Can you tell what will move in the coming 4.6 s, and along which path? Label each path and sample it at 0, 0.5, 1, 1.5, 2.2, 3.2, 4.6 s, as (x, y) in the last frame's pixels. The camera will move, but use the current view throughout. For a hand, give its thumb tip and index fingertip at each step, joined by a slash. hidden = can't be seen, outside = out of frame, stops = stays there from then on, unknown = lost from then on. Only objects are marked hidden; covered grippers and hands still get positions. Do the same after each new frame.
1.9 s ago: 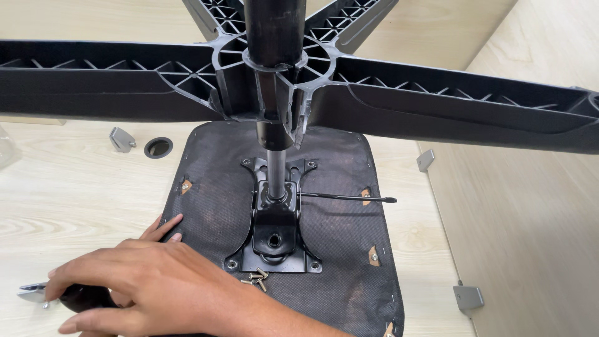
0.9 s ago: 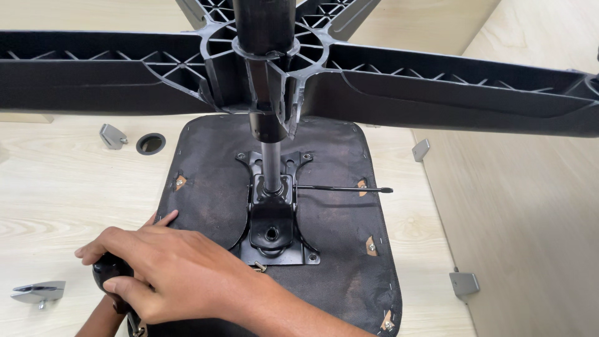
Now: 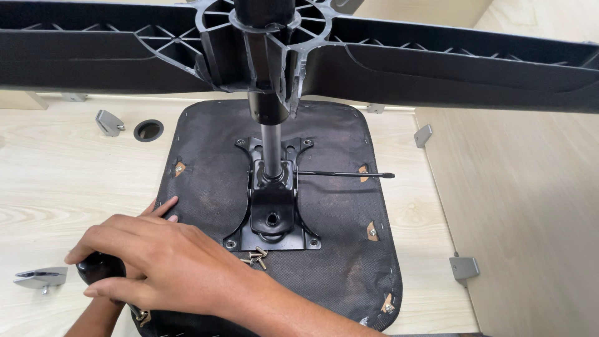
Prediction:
black-handled screwdriver: (107, 276) (98, 284) (91, 293) (79, 300) (106, 263) (226, 270) (245, 209)
left hand: (177, 227)/(178, 198) (177, 226)/(178, 204) (176, 225)/(177, 208) (177, 222)/(176, 201) (174, 224)/(179, 199) (175, 220)/(178, 203) (161, 244)/(150, 254)
right hand: (90, 297)/(86, 259) (88, 317)/(69, 267) (80, 315)/(74, 285) (78, 316)/(58, 294) (73, 272)/(76, 246) (148, 322)/(128, 320) (226, 213)/(229, 206)

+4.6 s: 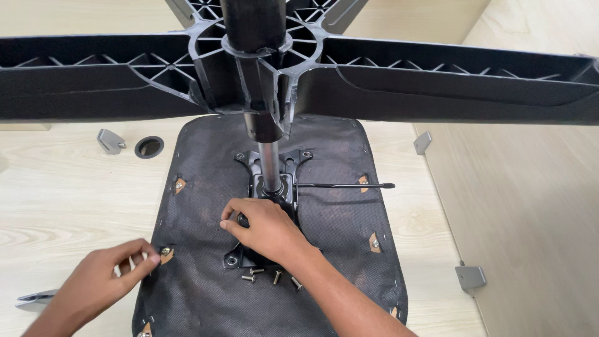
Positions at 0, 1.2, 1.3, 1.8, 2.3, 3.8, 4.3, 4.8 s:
left hand: (161, 258)/(150, 268) outside/(131, 330) (137, 335)/(126, 331) (135, 333)/(126, 321) outside (146, 331)/outside (143, 327)/outside (152, 326)/outside

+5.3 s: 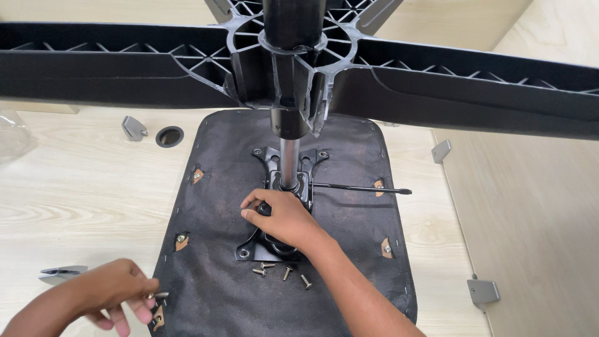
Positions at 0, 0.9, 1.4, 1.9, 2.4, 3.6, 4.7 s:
black-handled screwdriver: (263, 210) (262, 211) (256, 209) (233, 199) (204, 181) (162, 201) (137, 208)
silver screw with washer: (159, 296) (256, 264) (253, 262) (253, 262) (253, 262) hidden hidden
left hand: (152, 289)/(144, 306) (254, 253)/(250, 241) (175, 225)/(167, 210) (188, 235)/(180, 210) (186, 238)/(184, 225) (183, 244)/(169, 235) (183, 252)/(167, 234)
right hand: (244, 215)/(245, 209) (245, 216)/(246, 210) (258, 225)/(243, 202) (209, 171)/(208, 150) (180, 181)/(174, 163) (153, 212)/(145, 179) (129, 223)/(104, 178)

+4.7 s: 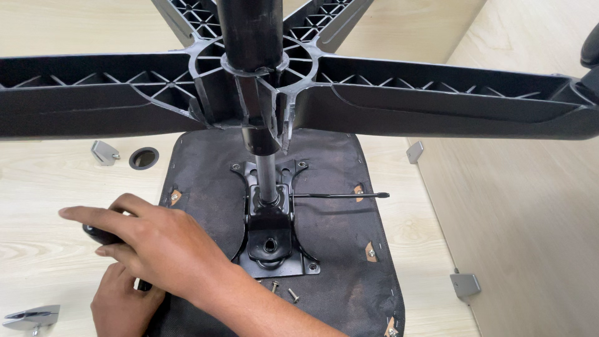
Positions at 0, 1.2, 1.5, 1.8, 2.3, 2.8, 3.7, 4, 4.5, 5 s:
black-handled screwdriver: (107, 238) (123, 224) (113, 229) (93, 247) (105, 234) (120, 231) (126, 224) (124, 231) (144, 218) (143, 221)
left hand: (165, 275)/(147, 257) (163, 265)/(150, 259) (166, 266)/(147, 254) (164, 261)/(143, 239) (166, 270)/(146, 256) (165, 271)/(145, 257) (165, 269)/(146, 259) (166, 269)/(147, 258) (166, 262)/(156, 258) (166, 259)/(156, 259)
right hand: (99, 254)/(68, 210) (104, 238)/(97, 209) (103, 239)/(86, 216) (86, 259)/(63, 236) (101, 246)/(83, 231) (90, 247)/(110, 217) (111, 234)/(106, 211) (108, 242)/(99, 214) (128, 223)/(126, 201) (134, 222)/(131, 194)

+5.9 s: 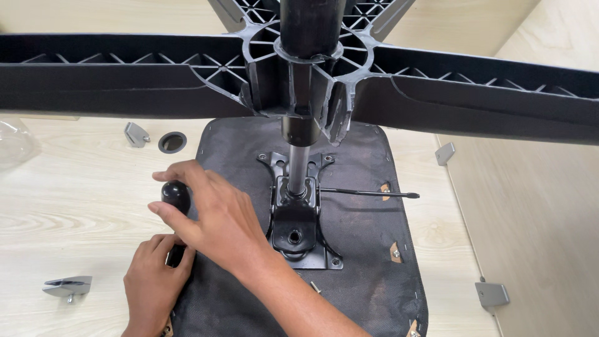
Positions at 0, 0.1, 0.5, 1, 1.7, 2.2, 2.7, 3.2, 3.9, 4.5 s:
black-handled screwdriver: (176, 204) (175, 205) (172, 209) (168, 219) (164, 220) (167, 217) (162, 215) (160, 211) (159, 214) (162, 216)
left hand: (192, 244)/(182, 244) (192, 245)/(182, 244) (191, 250)/(178, 241) (192, 252)/(176, 239) (191, 246)/(178, 239) (191, 247)/(176, 238) (193, 252)/(176, 237) (174, 246)/(168, 230) (177, 241)/(172, 240) (176, 241)/(172, 240)
right hand: (150, 208)/(164, 180) (147, 212)/(161, 184) (157, 213)/(148, 192) (147, 221)/(150, 209) (140, 223)/(147, 210) (143, 220)/(148, 206) (136, 221)/(141, 200) (142, 213)/(140, 201) (144, 217)/(138, 199) (136, 216)/(145, 206)

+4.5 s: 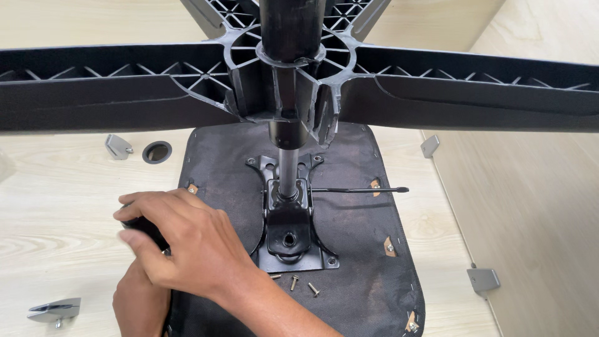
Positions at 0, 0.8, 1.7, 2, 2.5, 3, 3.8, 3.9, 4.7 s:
black-handled screwdriver: (149, 232) (148, 233) (145, 233) (135, 224) (152, 229) (146, 225) (164, 213) (171, 217) (178, 212)
left hand: (167, 254)/(162, 253) (168, 254)/(161, 248) (167, 254)/(161, 260) (167, 254)/(163, 250) (165, 255)/(160, 253) (161, 260)/(157, 246) (171, 246)/(176, 241) (168, 239)/(176, 233) (169, 232)/(187, 240)
right hand: (121, 235)/(131, 223) (122, 235)/(115, 220) (112, 244)/(129, 217) (130, 229)/(116, 214) (124, 235)/(135, 217) (118, 235)/(125, 214) (155, 220)/(141, 199) (166, 212)/(150, 191) (166, 212)/(177, 186)

